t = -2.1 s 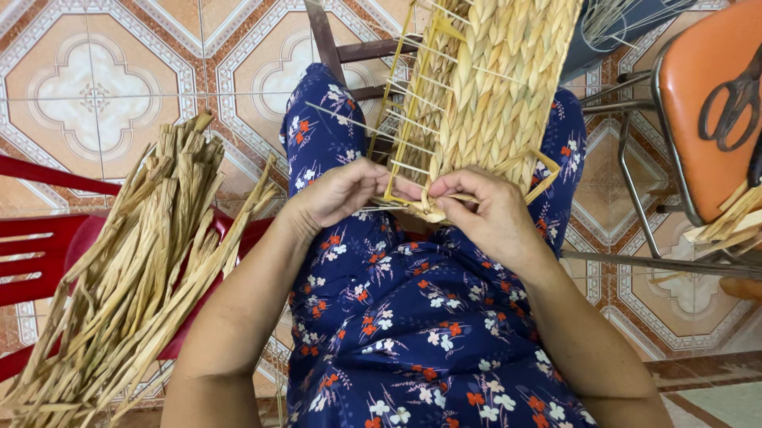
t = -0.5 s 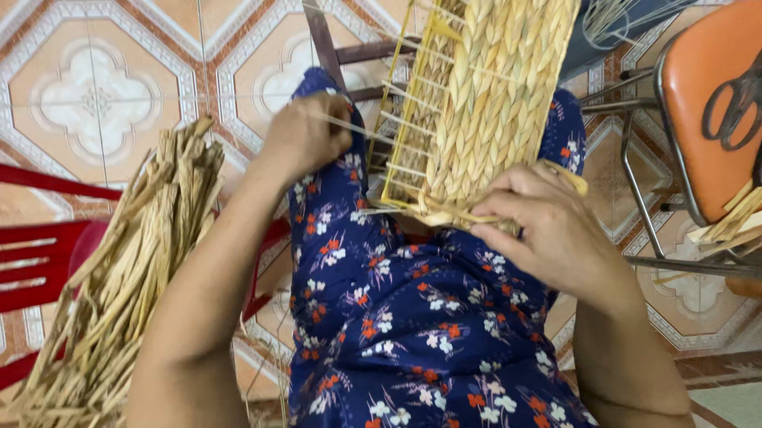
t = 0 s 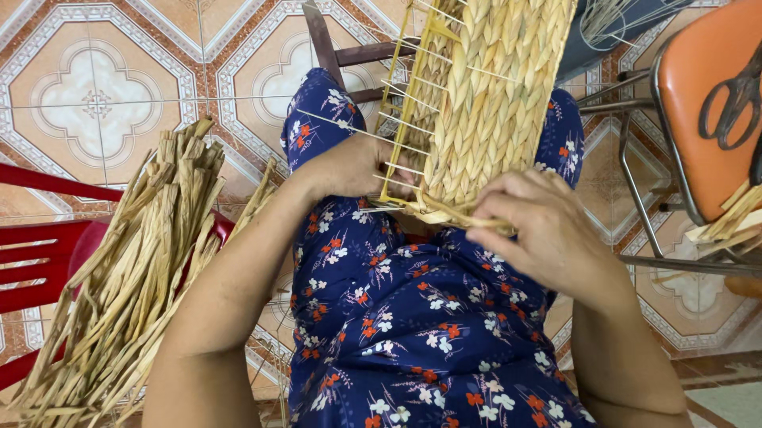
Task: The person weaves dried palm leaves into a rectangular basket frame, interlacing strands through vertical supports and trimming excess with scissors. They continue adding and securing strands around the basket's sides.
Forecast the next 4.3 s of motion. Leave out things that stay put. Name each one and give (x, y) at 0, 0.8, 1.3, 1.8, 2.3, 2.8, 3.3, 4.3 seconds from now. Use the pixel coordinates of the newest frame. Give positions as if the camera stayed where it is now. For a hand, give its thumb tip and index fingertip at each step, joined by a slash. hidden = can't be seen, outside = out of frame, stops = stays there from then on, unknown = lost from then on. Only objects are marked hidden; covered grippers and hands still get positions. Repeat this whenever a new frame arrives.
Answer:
dried palm leaf strand: (476, 221) (468, 228) (470, 222) (467, 222) (442, 212) (429, 212) (425, 216) (419, 201)
left hand: (406, 193)/(410, 182) (415, 198)/(417, 186) (378, 139)/(384, 130) (415, 199)/(423, 188) (398, 174)/(406, 154) (411, 197)/(419, 190) (414, 192)/(418, 186) (414, 138)/(422, 113)
right hand: (468, 240)/(477, 227) (485, 256)/(469, 245) (495, 272)/(475, 259) (478, 259)/(457, 237) (453, 239)/(443, 229) (446, 235)/(438, 227) (439, 208)/(434, 203) (424, 191)/(420, 183)

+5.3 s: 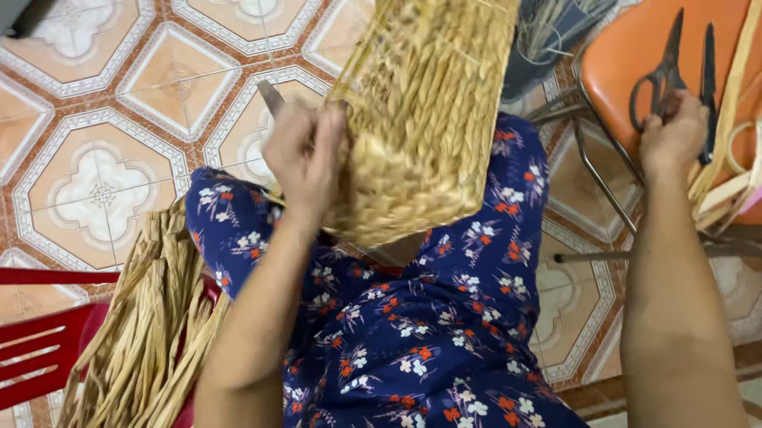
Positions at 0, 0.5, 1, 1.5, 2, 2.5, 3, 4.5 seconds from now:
woven rectangular basket with yellow frame: (414, 125) (371, 134) (375, 137) (393, 142) (396, 142) stops
black scissors: (664, 77) (670, 94) (615, 152) (508, 218) (467, 219) (456, 224) (463, 217) (467, 229)
dried palm leaf strand: (304, 129) (289, 59) (289, 59) (326, 162) (342, 160) (340, 157) (339, 161) (343, 167)
left hand: (334, 110)/(324, 137) (364, 186)/(308, 178) (438, 279)/(417, 266) (422, 214)/(418, 209) (419, 204)/(426, 200) (424, 205)/(435, 196) (415, 234)/(406, 215) (410, 207)/(411, 206)
right hand: (652, 121)/(670, 101) (664, 126)/(693, 98) (584, 200)/(610, 160) (541, 258)/(529, 199) (486, 245)/(491, 208) (478, 253)/(490, 226) (485, 244)/(482, 201) (477, 254)/(497, 226)

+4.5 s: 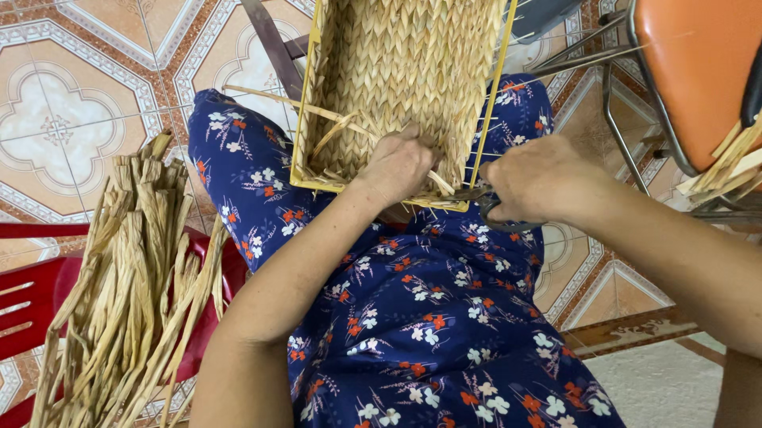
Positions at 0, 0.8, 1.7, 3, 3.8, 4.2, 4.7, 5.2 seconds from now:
woven rectangular basket with yellow frame: (402, 95) (418, 73) (418, 73) (424, 59) (428, 93) (391, 108) (390, 117) (390, 117)
black scissors: (486, 197) outside (747, 77) (747, 77) (747, 77) (747, 77) (747, 77) (701, 57)
dried palm leaf strand: (345, 121) (215, 129) (305, 128) (462, 143) (670, 58) (644, 82) (203, 234) (183, 254)
left hand: (416, 169)/(417, 168) (204, 81)/(209, 64) outside (343, 214)/(344, 180) (386, 132)/(373, 115) (339, 154)/(318, 121) (203, 235)/(226, 211) (185, 240)/(212, 215)
right hand: (492, 223)/(514, 193) outside (393, 181)/(372, 179) (492, 152)/(479, 155) (635, 95)/(606, 91) (612, 129)/(592, 114) (659, 82)/(652, 83) (693, 83)/(723, 71)

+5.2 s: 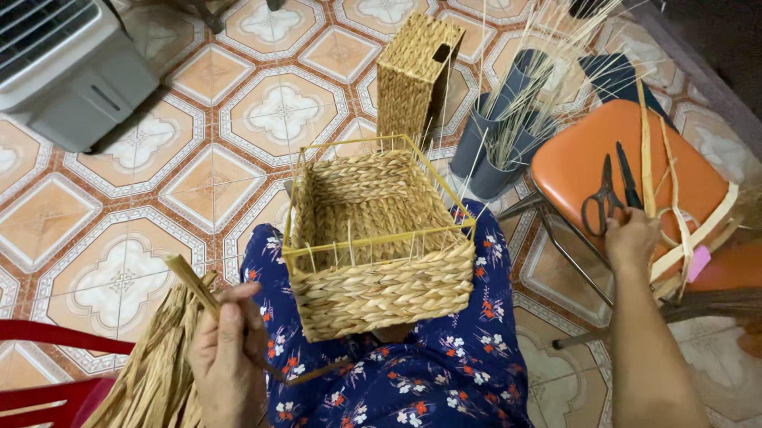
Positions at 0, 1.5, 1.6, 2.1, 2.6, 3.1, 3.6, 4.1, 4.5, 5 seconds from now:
woven rectangular basket with yellow frame: (379, 238) (385, 224) (384, 225) (387, 225) (386, 225) stops
black scissors: (605, 200) (441, 279) (440, 277) (430, 279) (430, 281) (459, 283) (452, 284) (500, 289) (483, 280) (486, 279)
dried palm leaf strand: (226, 319) (341, 232) (352, 221) (357, 222) (348, 203) (352, 203) (375, 227) (370, 210) (419, 232) (414, 232)
left hand: (228, 311)/(249, 295) (343, 248)/(337, 229) (357, 240)/(345, 218) (361, 240)/(350, 224) (350, 219)/(335, 220) (356, 220)/(354, 192) (389, 233)/(380, 227) (370, 221)/(371, 194) (416, 242)/(421, 225) (418, 244)/(421, 234)
right hand: (608, 217)/(627, 209) (459, 309)/(441, 255) (460, 308)/(440, 255) (450, 311)/(427, 255) (456, 312)/(428, 261) (475, 314)/(464, 265) (470, 308)/(450, 266) (509, 323)/(502, 272) (495, 311)/(486, 266) (497, 315)/(484, 263)

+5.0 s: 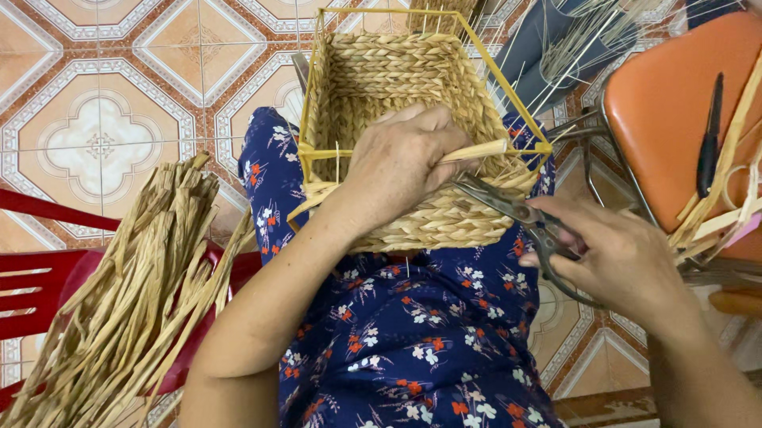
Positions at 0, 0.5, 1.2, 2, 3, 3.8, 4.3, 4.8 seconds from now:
black scissors: (533, 221) (519, 219) (540, 214) (696, 130) (695, 161) stops
dried palm leaf strand: (462, 153) (464, 143) (465, 150) (259, 242) (351, 229) stops
left hand: (464, 169)/(470, 157) (466, 153)/(465, 146) (484, 163)/(482, 145) (280, 204)/(283, 186) (360, 210)/(385, 166) (366, 213)/(378, 169) (359, 220)/(378, 174) (360, 221)/(380, 175)
right hand: (533, 261)/(533, 202) (523, 249)/(518, 200) (535, 250)/(548, 194) (672, 150)/(698, 140) (424, 231)/(426, 179) (399, 232)/(408, 178) (438, 248)/(463, 185) (433, 241)/(461, 183)

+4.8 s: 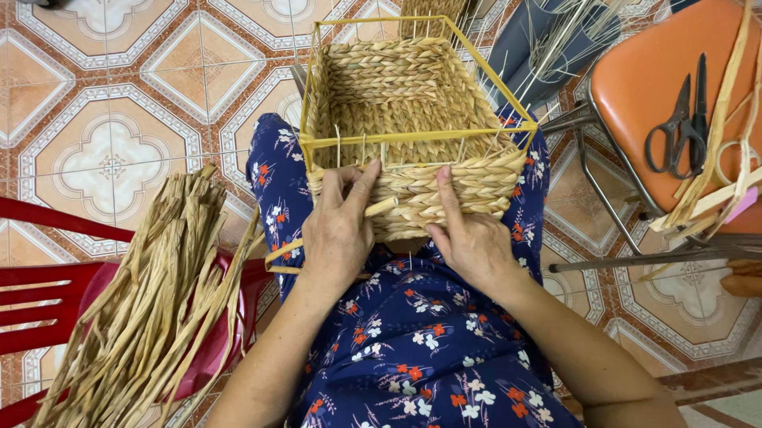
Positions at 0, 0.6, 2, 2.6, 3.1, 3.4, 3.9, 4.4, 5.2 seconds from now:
dried palm leaf strand: (348, 220) (345, 223) (384, 229) (432, 220) (422, 225) (426, 234) (436, 226) (383, 218) (467, 185)
left hand: (357, 209)/(372, 162) (368, 205)/(375, 165) (371, 246)/(405, 249) (430, 244)/(409, 261) (411, 240)/(396, 254) (426, 252)/(419, 255) (357, 247)/(367, 236) (362, 217)/(350, 212) (429, 236)/(430, 243)
right hand: (429, 228)/(450, 168) (443, 220)/(451, 169) (417, 239)/(412, 235) (450, 218)/(446, 226) (445, 211)/(446, 200) (433, 224)/(433, 220) (534, 203)/(529, 197) (416, 250)/(414, 230) (452, 196)/(431, 201)

